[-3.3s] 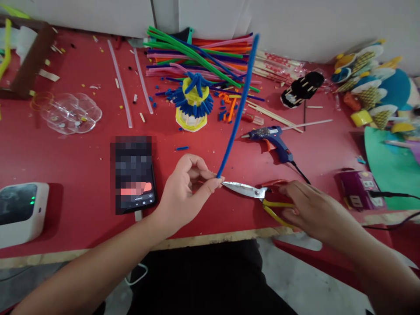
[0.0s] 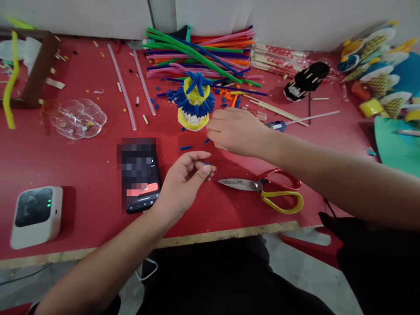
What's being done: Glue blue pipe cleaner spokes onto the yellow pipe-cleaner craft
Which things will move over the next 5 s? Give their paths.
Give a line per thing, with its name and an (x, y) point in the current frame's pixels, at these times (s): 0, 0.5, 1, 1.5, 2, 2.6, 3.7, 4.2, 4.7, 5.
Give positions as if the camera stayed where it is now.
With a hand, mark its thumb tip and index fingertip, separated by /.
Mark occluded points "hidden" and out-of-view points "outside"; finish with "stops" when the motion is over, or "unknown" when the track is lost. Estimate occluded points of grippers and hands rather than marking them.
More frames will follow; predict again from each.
long blue pipe cleaner: (232, 123) (236, 111) (228, 112) (220, 107) (217, 113) (211, 107) (246, 111) (219, 112) stops
scissors with yellow and red handles: (260, 186) (260, 186) (260, 186) (260, 186) (260, 186) (260, 186) (269, 195) (267, 194) (257, 186) (257, 186)
short blue pipe cleaner pieces: (207, 164) (219, 171) (222, 176) hidden hidden (214, 168) (216, 172) (213, 174) (202, 160) (204, 160)
left hand: (213, 166)/(209, 158) (226, 174)/(214, 170) (230, 178)/(222, 174) (227, 175)/(213, 168) (227, 176)/(210, 171) (222, 172)/(194, 174) (216, 177)/(200, 176) (214, 178)/(202, 179) (207, 162)/(206, 151) (209, 162)/(212, 152)
right hand: (212, 134)/(213, 140) (233, 162)/(217, 170) (233, 170)/(219, 178) (224, 184)/(208, 167) (222, 182)/(216, 178) (259, 189)/(257, 181) (261, 206)/(284, 203) (258, 200)/(283, 202) (287, 182)/(274, 188) (226, 133)/(222, 143)

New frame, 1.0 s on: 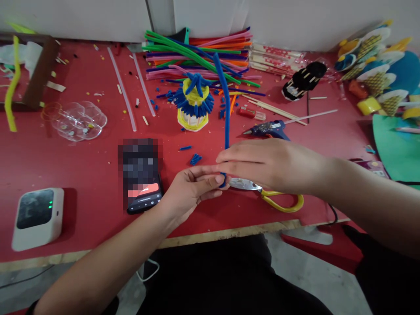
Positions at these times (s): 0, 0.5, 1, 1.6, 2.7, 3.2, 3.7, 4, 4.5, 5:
long blue pipe cleaner: (227, 112) (218, 107) (216, 113) (210, 107) (244, 111) (218, 112) (218, 112) (218, 112) (229, 123) (235, 135)
scissors with yellow and red handles: (260, 188) (260, 188) (260, 188) (260, 188) (269, 193) (267, 192) (256, 185) stops
short blue pipe cleaner pieces: (222, 175) hidden hidden (214, 167) (215, 172) (213, 173) (201, 159) (203, 160) (200, 161) (215, 172)
left hand: (230, 177)/(222, 173) (227, 174)/(213, 167) (226, 175)/(209, 171) (222, 171)/(194, 174) (216, 176)/(200, 175) (214, 177)/(202, 179) (207, 162)/(206, 151) (209, 162)/(211, 152) (210, 162)/(209, 162) (224, 174)/(219, 170)
right hand: (232, 169)/(219, 177) (223, 183)/(208, 166) (222, 181)/(216, 177) (259, 188)/(256, 180) (261, 205)/(284, 202) (258, 199)/(283, 201) (287, 181)/(274, 187) (226, 133)/(222, 142) (224, 144)/(217, 146) (233, 171)/(222, 173)

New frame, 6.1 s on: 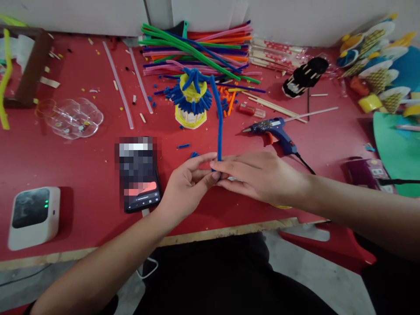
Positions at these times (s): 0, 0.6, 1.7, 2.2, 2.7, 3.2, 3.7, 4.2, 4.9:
long blue pipe cleaner: (220, 120) (214, 129) (226, 118) (221, 120) (222, 108) (213, 125) (225, 115) (212, 121) (219, 123)
scissors with yellow and red handles: (255, 184) (255, 184) (255, 184) (255, 184) (255, 184) (255, 184) (255, 184) (255, 184) (277, 187)
left hand: (225, 173)/(217, 156) (230, 176)/(211, 152) (229, 178)/(224, 158) (226, 174)/(219, 155) (224, 170)/(216, 150) (225, 171)/(215, 154) (220, 169)/(210, 154) (226, 172)/(209, 157) (213, 172)/(215, 157)
right hand: (219, 183)/(214, 177) (220, 185)/(214, 179) (219, 192)/(211, 180) (219, 191)/(209, 179) (218, 182)/(205, 160) (217, 180)/(205, 165) (219, 179)/(206, 166) (246, 182)/(237, 169) (266, 198)/(280, 192)

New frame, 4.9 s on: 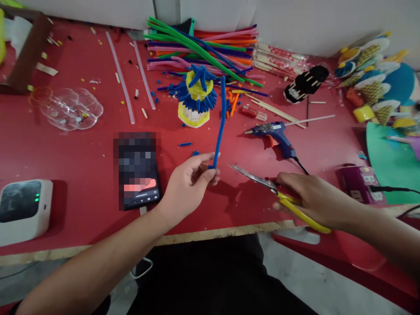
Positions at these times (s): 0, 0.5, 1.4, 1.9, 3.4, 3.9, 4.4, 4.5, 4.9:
long blue pipe cleaner: (222, 123) (228, 125) (229, 123) (229, 123) (234, 146) (218, 133) (219, 132) (218, 132) (213, 136)
scissors with yellow and red handles: (276, 189) (272, 191) (270, 194) (288, 178) stops
short blue pipe cleaner pieces: (211, 167) (213, 170) (215, 177) (204, 161) (216, 169) (209, 162) stops
left hand: (214, 171)/(217, 157) (218, 175)/(219, 156) (218, 179)/(217, 162) (214, 161)/(215, 160) (223, 173)/(213, 157) (220, 166)/(208, 152) (220, 168)/(211, 154) (220, 169)/(212, 154) (225, 175)/(213, 157)
right hand: (265, 200)/(278, 195) (261, 204)/(286, 200) (262, 203)/(284, 205) unknown

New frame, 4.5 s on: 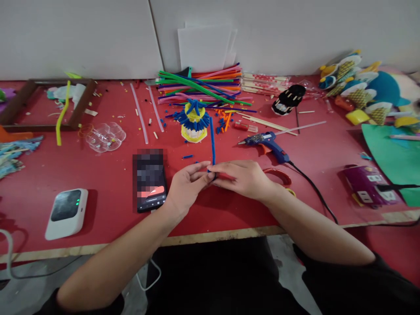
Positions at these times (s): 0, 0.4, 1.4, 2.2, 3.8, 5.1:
long blue pipe cleaner: (213, 144) (209, 148) (214, 146) (217, 152) (225, 151) (226, 152)
scissors with yellow and red handles: (276, 179) (276, 179) (259, 193) (264, 189) (261, 193) (261, 193)
left hand: (217, 174)/(211, 163) (221, 179)/(212, 165) (214, 176)/(208, 157) (217, 181)/(212, 169) (211, 170)/(207, 161) (221, 176)/(208, 174)
right hand: (211, 182)/(204, 176) (212, 186)/(203, 180) (273, 198)/(273, 192) (262, 204)/(279, 202) (280, 185)/(276, 191) (216, 172)/(219, 172)

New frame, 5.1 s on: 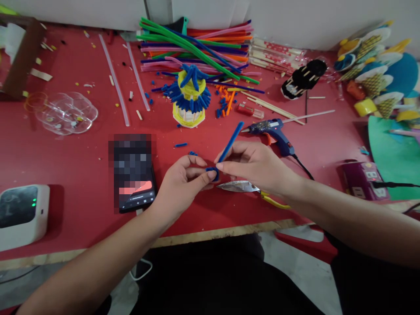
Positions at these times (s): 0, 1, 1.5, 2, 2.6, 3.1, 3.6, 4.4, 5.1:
long blue pipe cleaner: (230, 144) (211, 141) (221, 146) (228, 149) (229, 151) (227, 127) (227, 127) (236, 136) hidden
scissors with yellow and red handles: (259, 188) (259, 188) (277, 187) (270, 184) (268, 185) (269, 188) (256, 186) stops
short blue pipe cleaner pieces: (211, 170) (205, 165) (206, 168) (209, 170) (209, 171) (207, 173) (201, 163) (201, 162) (208, 166)
left hand: (221, 174)/(204, 169) (213, 167)/(193, 168) (210, 170)/(194, 173) (210, 174)/(195, 177) (211, 175)/(197, 177) (210, 175)/(197, 175) (207, 165)/(206, 152) (211, 162)/(205, 157) (220, 168)/(209, 159)
right hand: (216, 168)/(219, 167) (281, 187)/(271, 190) (264, 200)/(284, 194) (262, 198)/(286, 192) (260, 197)/(286, 193) (263, 197)/(283, 197) (256, 137)/(259, 142) (237, 147)/(230, 158) unknown

